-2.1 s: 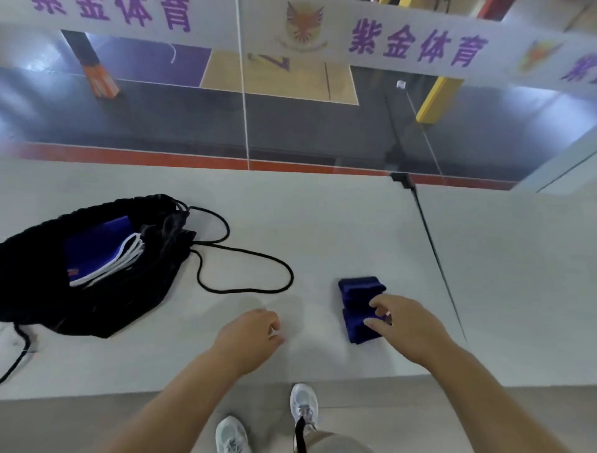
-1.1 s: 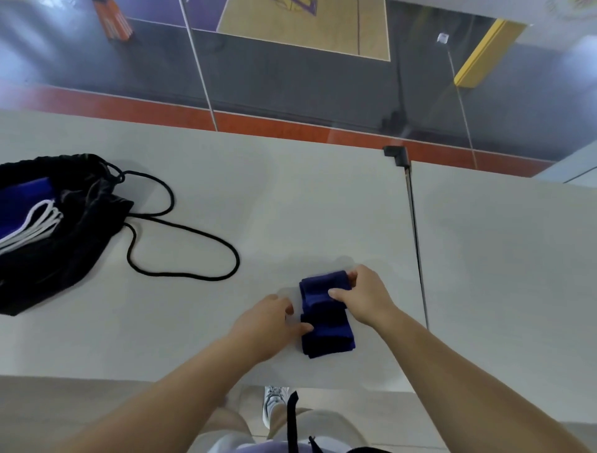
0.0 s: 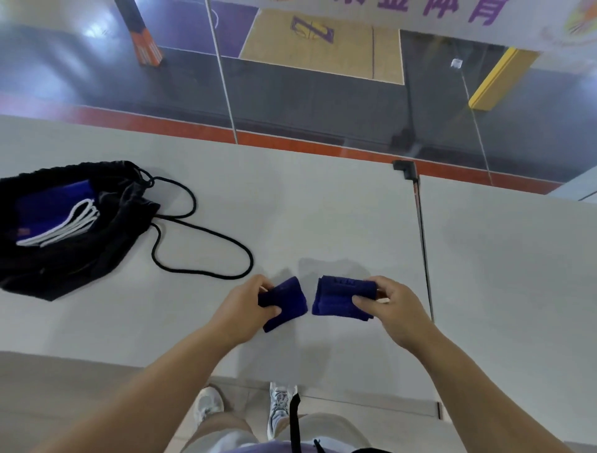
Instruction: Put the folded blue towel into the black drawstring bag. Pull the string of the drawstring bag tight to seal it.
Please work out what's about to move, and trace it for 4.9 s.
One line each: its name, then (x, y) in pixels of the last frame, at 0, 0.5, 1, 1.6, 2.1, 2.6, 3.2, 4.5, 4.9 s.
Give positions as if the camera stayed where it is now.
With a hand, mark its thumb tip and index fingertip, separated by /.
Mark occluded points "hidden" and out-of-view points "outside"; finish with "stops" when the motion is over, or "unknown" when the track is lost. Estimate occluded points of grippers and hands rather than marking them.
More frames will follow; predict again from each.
black drawstring bag: (65, 227) (65, 227) (65, 227) (93, 250) (86, 250) (79, 240) (101, 237) (55, 227) outside
folded blue towel: (344, 298) (247, 302) (167, 236) outside outside outside hidden hidden hidden
folded blue towel: (284, 303) (224, 268) (130, 201) outside outside outside hidden hidden hidden
left hand: (277, 307)/(275, 295) (228, 281)/(234, 267) (114, 254)/(118, 249) outside outside outside outside outside outside
right hand: (355, 297)/(353, 290) (260, 294)/(250, 283) (180, 226)/(179, 217) outside outside outside (110, 180)/(130, 153) (41, 98)/(51, 114) outside

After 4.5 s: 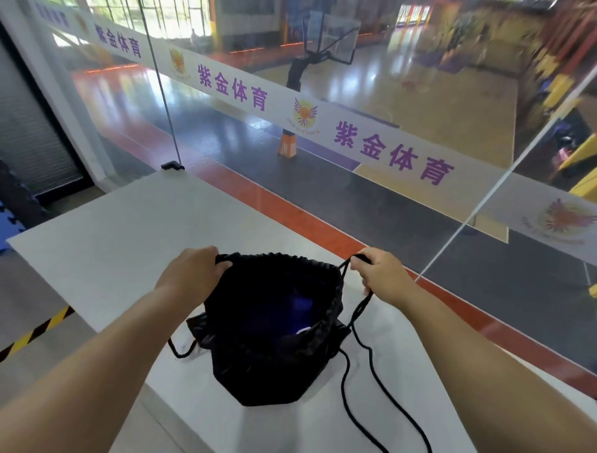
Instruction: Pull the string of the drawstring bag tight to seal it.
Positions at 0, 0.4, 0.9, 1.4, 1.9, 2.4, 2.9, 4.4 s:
black drawstring bag: (273, 329) (275, 288) (274, 251) (278, 257) (288, 233) (278, 254) (287, 278) (283, 280)
left hand: (228, 256)/(211, 269) (236, 194)/(213, 210) (207, 149)/(213, 153) (232, 188)/(228, 182) (242, 138)/(233, 130) (321, 175)/(338, 140) (303, 177)/(302, 186) (316, 191)/(305, 194)
right hand: (352, 257)/(353, 270) (361, 191)/(355, 204) (362, 167)/(372, 179) (356, 213)/(379, 207) (372, 135)/(370, 155) (331, 143)/(327, 160) (419, 154)/(434, 186) (346, 220)/(361, 190)

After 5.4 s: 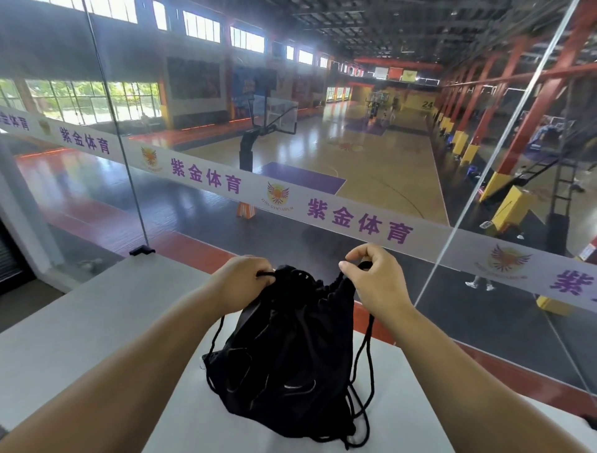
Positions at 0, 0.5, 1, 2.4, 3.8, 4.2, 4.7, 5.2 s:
black drawstring bag: (287, 357) (295, 364) (301, 352) (307, 343) (356, 356) (368, 368) (369, 367) (392, 377)
left hand: (270, 278)/(267, 286) (284, 293)/(318, 268) (290, 284)/(284, 275) (288, 225)/(262, 230) (288, 228)/(287, 239) (343, 277)/(336, 227) (361, 266)/(330, 278) (377, 263)/(377, 281)
right hand: (343, 258)/(346, 260) (349, 277)/(336, 273) (369, 261)/(362, 258) (316, 246)/(317, 255) (379, 272)/(373, 268) (356, 270)/(356, 273) (375, 286)/(376, 288) (427, 320)/(426, 299)

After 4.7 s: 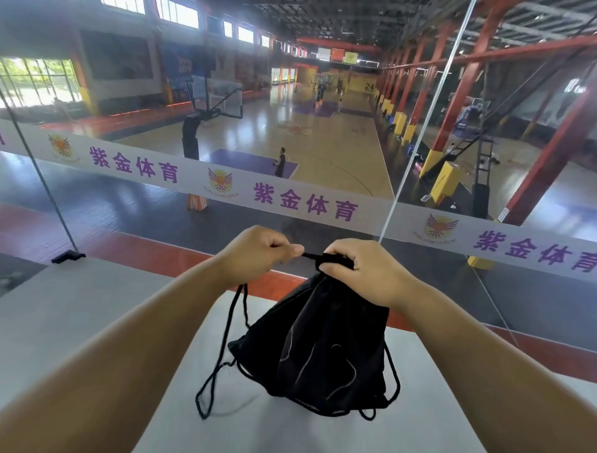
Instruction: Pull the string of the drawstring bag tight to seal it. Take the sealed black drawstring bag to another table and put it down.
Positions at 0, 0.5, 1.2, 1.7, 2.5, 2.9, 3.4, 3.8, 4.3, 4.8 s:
black drawstring bag: (319, 344) (342, 350) (318, 378) outside hidden hidden hidden hidden hidden hidden
left hand: (306, 247)/(275, 262) (321, 241)/(321, 259) (334, 251)/(341, 250) (467, 359)/(490, 365) unknown
right hand: (321, 264)/(322, 266) (371, 291)/(370, 271) (343, 267)/(342, 274) (442, 380)/(440, 404) unknown

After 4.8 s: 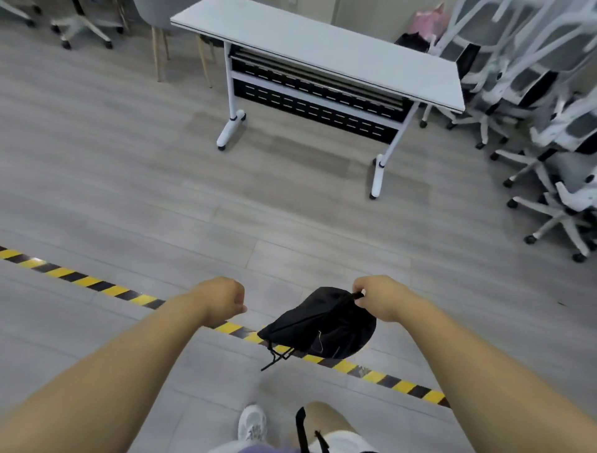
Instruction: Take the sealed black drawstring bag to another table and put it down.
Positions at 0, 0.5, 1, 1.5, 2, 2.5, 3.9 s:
black drawstring bag: (324, 325) (316, 191) (303, 94) outside outside outside (287, 20)
left hand: (245, 304)/(237, 306) (253, 172)/(247, 176) (257, 92)/(253, 96) outside outside outside (276, 27)/(281, 13)
right hand: (358, 297)/(354, 298) (331, 163)/(328, 167) (313, 71)/(312, 71) outside outside outside (286, 24)/(299, 18)

